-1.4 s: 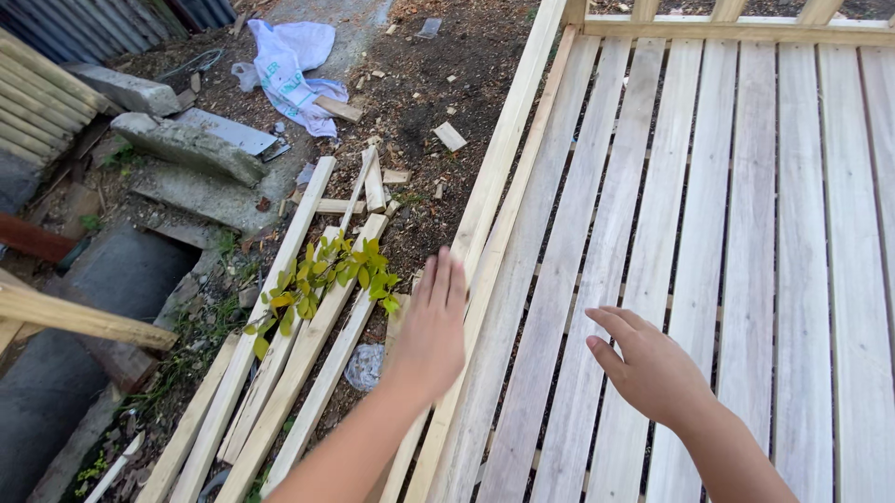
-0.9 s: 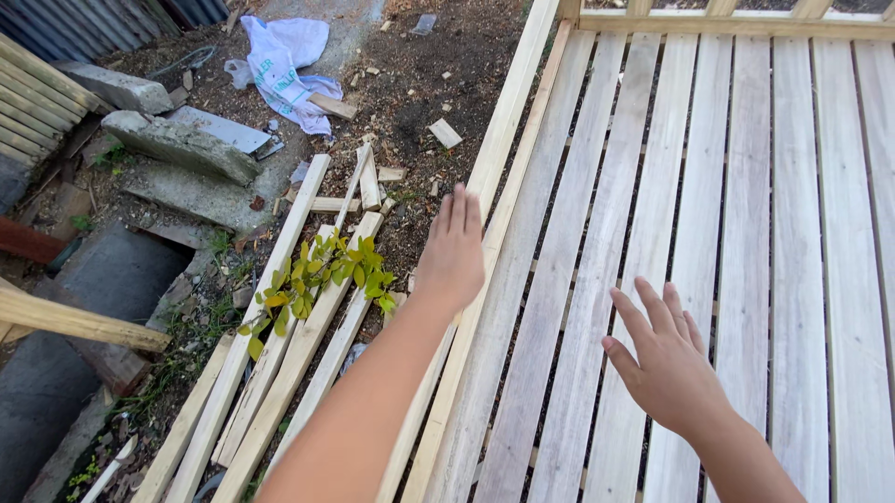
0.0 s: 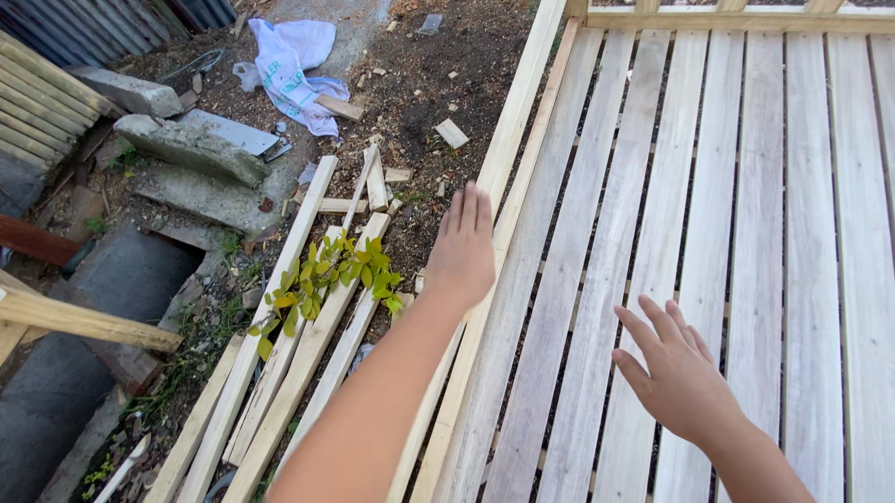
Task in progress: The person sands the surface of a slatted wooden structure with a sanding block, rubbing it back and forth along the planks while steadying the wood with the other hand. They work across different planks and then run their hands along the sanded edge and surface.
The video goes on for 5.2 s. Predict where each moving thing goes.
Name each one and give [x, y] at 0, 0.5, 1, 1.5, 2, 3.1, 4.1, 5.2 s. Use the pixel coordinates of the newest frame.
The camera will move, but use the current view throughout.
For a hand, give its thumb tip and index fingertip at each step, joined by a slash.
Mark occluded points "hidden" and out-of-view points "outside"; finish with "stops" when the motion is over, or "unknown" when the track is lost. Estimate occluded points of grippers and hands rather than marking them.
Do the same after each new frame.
yellow and black sanding block: hidden hidden hidden hidden hidden [474, 264] [495, 247] hidden
left hand: [474, 241]/[477, 188] [445, 322]/[454, 262] [495, 201]/[494, 149] [459, 288]/[467, 229] [459, 287]/[463, 229] [435, 225]/[452, 220] [478, 231]/[459, 197] [482, 223]/[452, 194]
right hand: [615, 352]/[620, 309] [621, 365]/[625, 323] [634, 353]/[640, 318] [622, 375]/[627, 336] [581, 375]/[588, 327] [448, 299]/[487, 256] [511, 236]/[514, 218] [525, 154]/[535, 144]

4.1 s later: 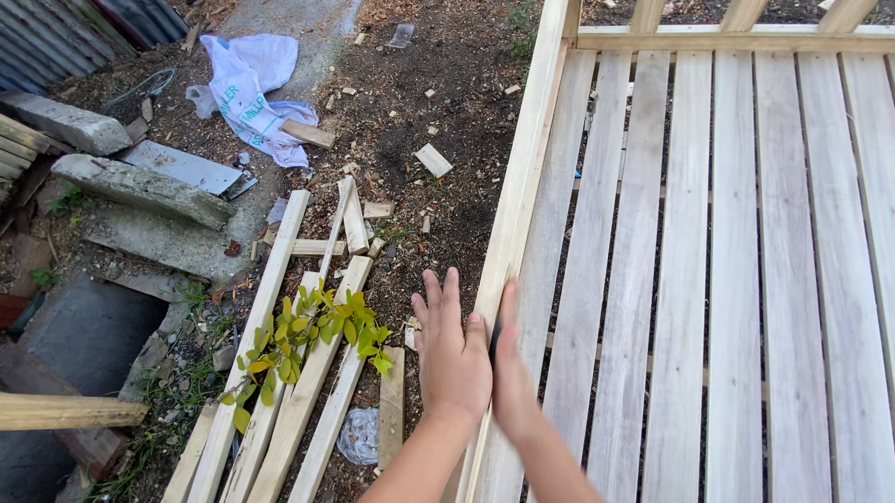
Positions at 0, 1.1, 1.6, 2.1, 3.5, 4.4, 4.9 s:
left hand: [476, 314]/[451, 270] [481, 314]/[442, 273] [475, 314]/[440, 274] [478, 320]/[443, 279] [478, 331]/[448, 282] [473, 319]/[433, 280] [475, 321]/[439, 281]
right hand: [516, 324]/[515, 287] [525, 217]/[533, 195] [526, 221]/[532, 196] [525, 239]/[527, 210] [525, 246]/[527, 213] [532, 216]/[532, 190] [525, 246]/[528, 218]

